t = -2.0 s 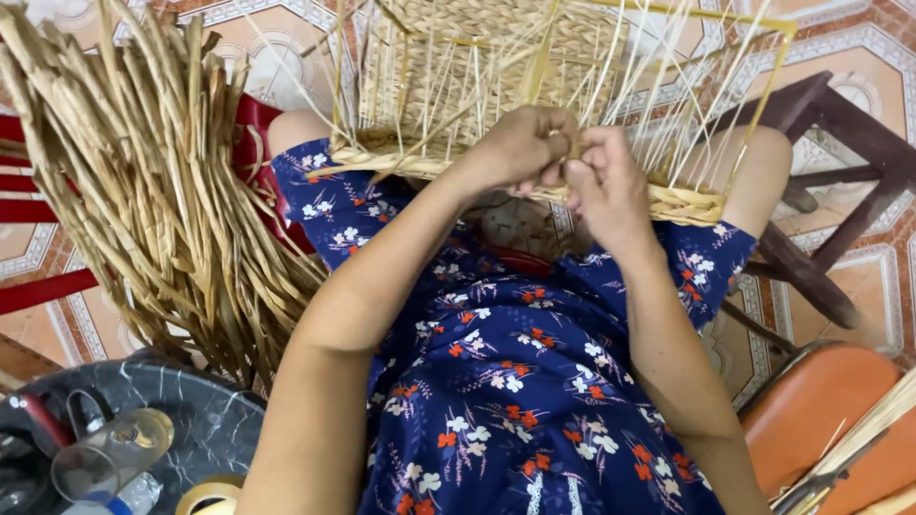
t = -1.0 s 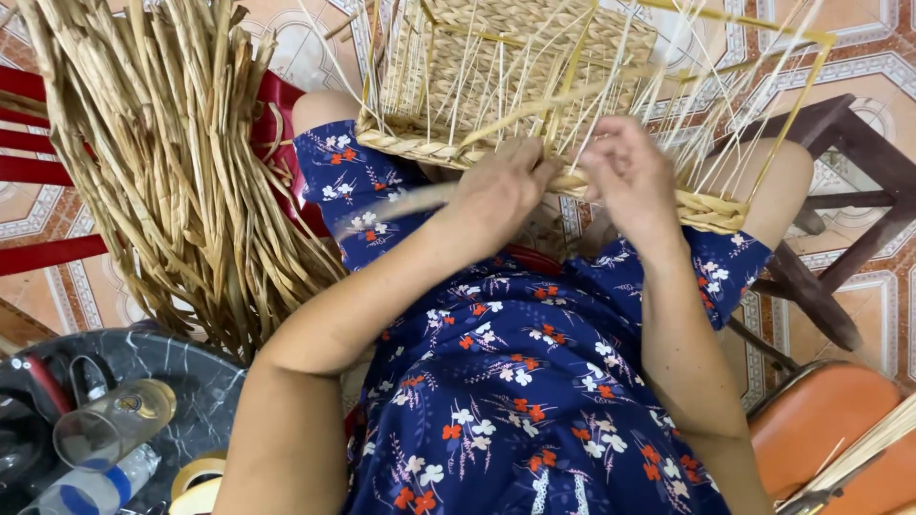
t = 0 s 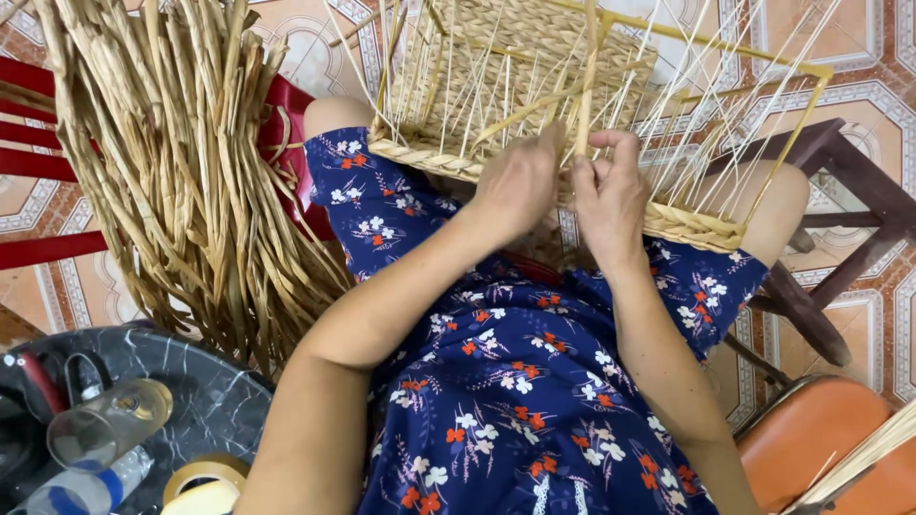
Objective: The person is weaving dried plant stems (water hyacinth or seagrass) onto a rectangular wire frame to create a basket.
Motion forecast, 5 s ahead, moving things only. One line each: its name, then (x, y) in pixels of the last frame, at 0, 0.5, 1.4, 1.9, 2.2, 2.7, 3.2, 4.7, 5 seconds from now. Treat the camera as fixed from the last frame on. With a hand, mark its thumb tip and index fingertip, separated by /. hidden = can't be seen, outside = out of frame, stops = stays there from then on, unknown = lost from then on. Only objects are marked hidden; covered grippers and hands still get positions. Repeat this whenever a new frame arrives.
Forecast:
wire basket frame with woven rim: (587, 126) (586, 121) (594, 110) (585, 113) (587, 116) (590, 123) (578, 112) (555, 104) (560, 110)
short dried plant stem: (522, 114) (533, 77) (440, 156) (438, 154) (484, 159) (464, 109) (390, 216) (459, 160) (459, 160)
left hand: (551, 158)/(558, 120) (569, 131)/(546, 120) (532, 211)/(532, 185) (500, 193)/(514, 172) (474, 161)/(463, 144) (559, 137)/(559, 135) (512, 170)/(511, 121) unknown
right hand: (581, 158)/(596, 142) (568, 163)/(562, 160) (683, 177)/(681, 160) (561, 188)/(556, 146) (541, 173)/(539, 159) (570, 151)/(574, 135) (542, 162)/(532, 150) (720, 172)/(763, 130) (722, 175)/(762, 136)

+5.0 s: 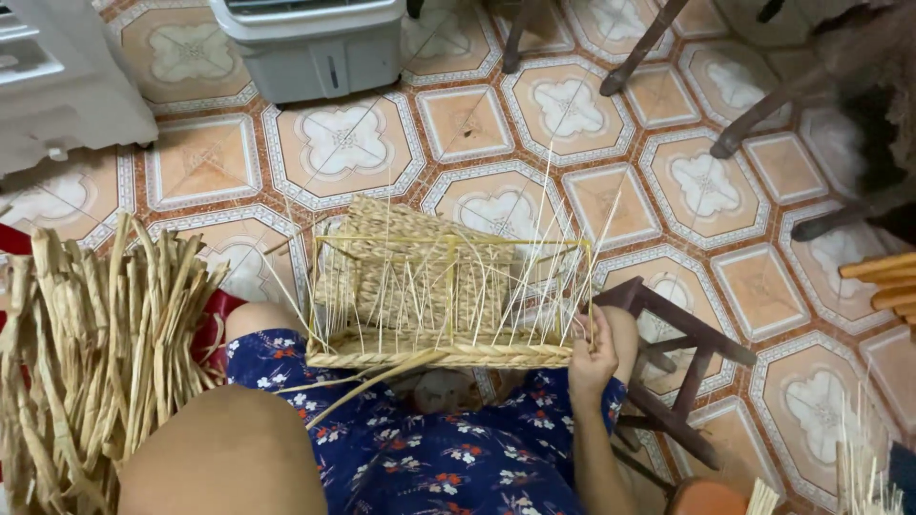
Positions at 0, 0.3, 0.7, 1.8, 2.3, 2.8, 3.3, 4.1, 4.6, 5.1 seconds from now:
wire basket frame with woven rim: (451, 303) (444, 307) (447, 298) (446, 307) (456, 296) (459, 298) (467, 303) (477, 293) (450, 298) (444, 293)
left hand: (313, 15)/outside (319, 25)/outside (323, 50)/(321, 13) (277, 56)/(267, 12) unknown
right hand: (580, 336)/(594, 306) (576, 338)/(590, 307) (580, 338)/(592, 305) (580, 341)/(592, 309) (593, 334)/(607, 300) (596, 342)/(609, 306) (601, 341)/(613, 306) (611, 322)/(624, 292) (569, 330)/(561, 318) (559, 337)/(545, 326)

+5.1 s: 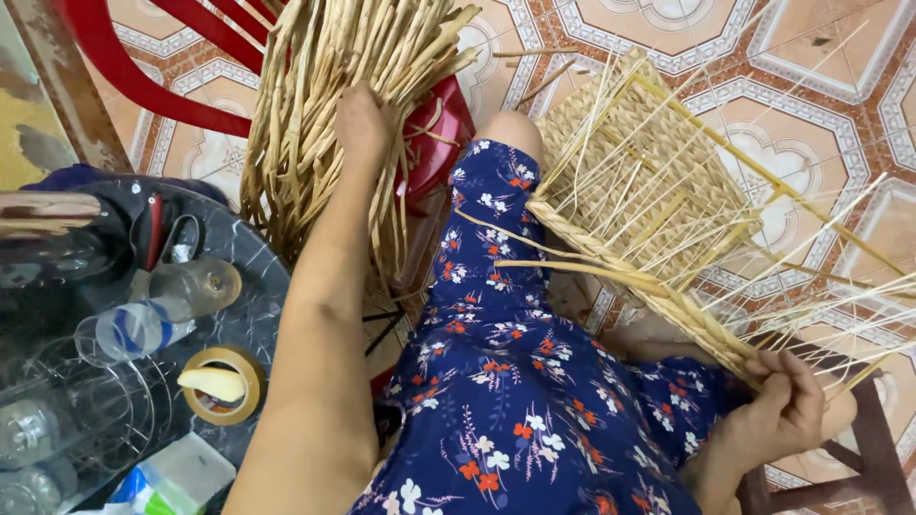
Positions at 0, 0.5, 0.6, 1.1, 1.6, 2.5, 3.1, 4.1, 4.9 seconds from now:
wire basket frame with woven rim: (694, 243) (689, 245) (691, 245) (741, 256) (748, 267) (728, 267) (726, 267) (732, 271) (726, 266)
long flat dried plant stem: hidden hidden (324, 52) (682, 234) (562, 238) (523, 248) (517, 214) (515, 220) (495, 246)
left hand: (383, 103)/(373, 98) (354, 24)/(364, 25) outside (622, 200)/(676, 190) (695, 316)/(737, 276) (659, 290)/(653, 276) (647, 285)/(643, 275) (645, 266)/(653, 250) (640, 277)/(651, 260)
right hand: (782, 376)/(779, 357) (776, 364)/(775, 346) (779, 361)/(779, 342) (808, 349)/(852, 332) (715, 294)/(716, 293) (667, 318)/(674, 321) (670, 291)/(677, 296) (641, 277)/(649, 272) (646, 274)/(643, 263)

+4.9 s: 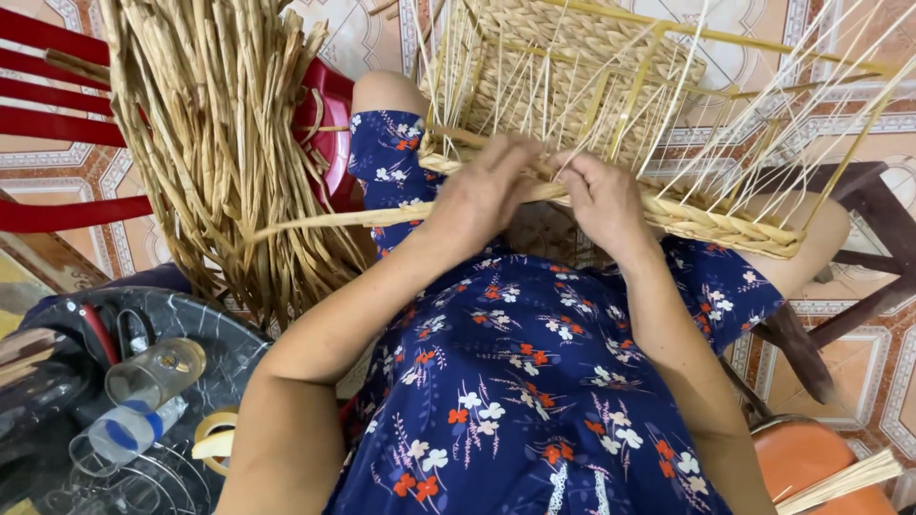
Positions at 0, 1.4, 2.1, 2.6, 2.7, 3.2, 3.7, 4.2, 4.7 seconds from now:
long flat dried plant stem: (394, 216) (380, 101) (493, 41) (381, 114) (371, 117) (371, 138) (358, 151) (403, 139) (415, 135)
left hand: (540, 185)/(544, 163) (532, 165)/(509, 145) (552, 119)/(555, 135) (478, 170)/(501, 109) (477, 175)/(497, 129) (487, 168)/(479, 161) (444, 201)/(445, 173) (371, 146)/(360, 146) (498, 179)/(501, 154)
right hand: (567, 173)/(558, 164) (538, 170)/(548, 160) (556, 152)/(549, 146) (533, 170)/(534, 152) (534, 168)/(534, 158) (543, 159)/(552, 154) (534, 155)/(542, 150) (537, 153)/(544, 148) (564, 138)/(568, 137)

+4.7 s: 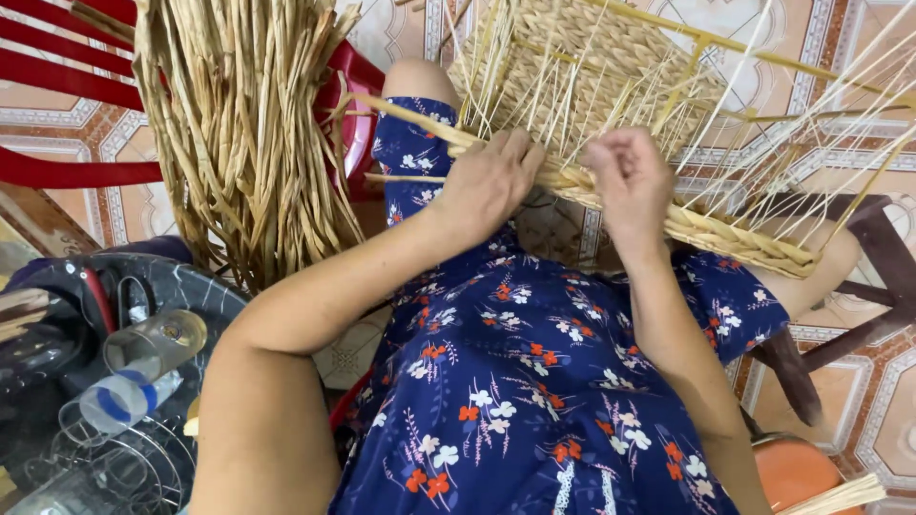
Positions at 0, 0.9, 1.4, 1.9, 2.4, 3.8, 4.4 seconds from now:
long flat dried plant stem: (444, 132) (435, 167) (442, 212) (420, 209) (405, 149) (347, 209) (379, 165)
left hand: (521, 184)/(527, 159) (565, 143)/(548, 147) (561, 233)/(570, 201) (514, 185)/(522, 156) (511, 174)/(513, 151) (467, 177)/(456, 163) (501, 175)/(501, 164)
right hand: (591, 149)/(594, 148) (573, 159)/(577, 151) (553, 157)/(558, 160) (557, 153)/(560, 147) (523, 182)/(531, 160) (534, 156)/(541, 149) (520, 178)/(519, 156)

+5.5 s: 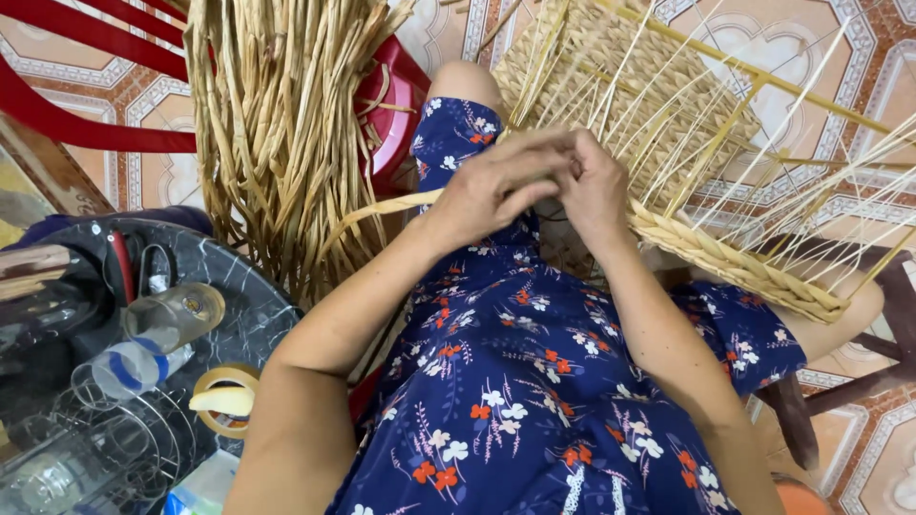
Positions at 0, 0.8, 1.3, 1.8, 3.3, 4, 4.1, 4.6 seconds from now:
wire basket frame with woven rim: (694, 172) (703, 156) (705, 150) (718, 159) stops
long flat dried plant stem: (408, 202) (438, 185) (438, 187) (439, 183) (397, 206) (349, 180) (364, 170) (345, 235)
long flat dried plant stem: hidden hidden hidden hidden (397, 183) (379, 56) (476, 43) (585, 54)
left hand: (554, 179)/(557, 162) (462, 120)/(464, 111) (326, 56)/(318, 59) unknown
right hand: (547, 154)/(557, 151) (558, 142)/(566, 135) (579, 150)/(579, 136) (573, 152)/(578, 137) (578, 125)/(586, 129) (545, 145)/(554, 146) (559, 139)/(564, 141) (573, 135)/(574, 132)

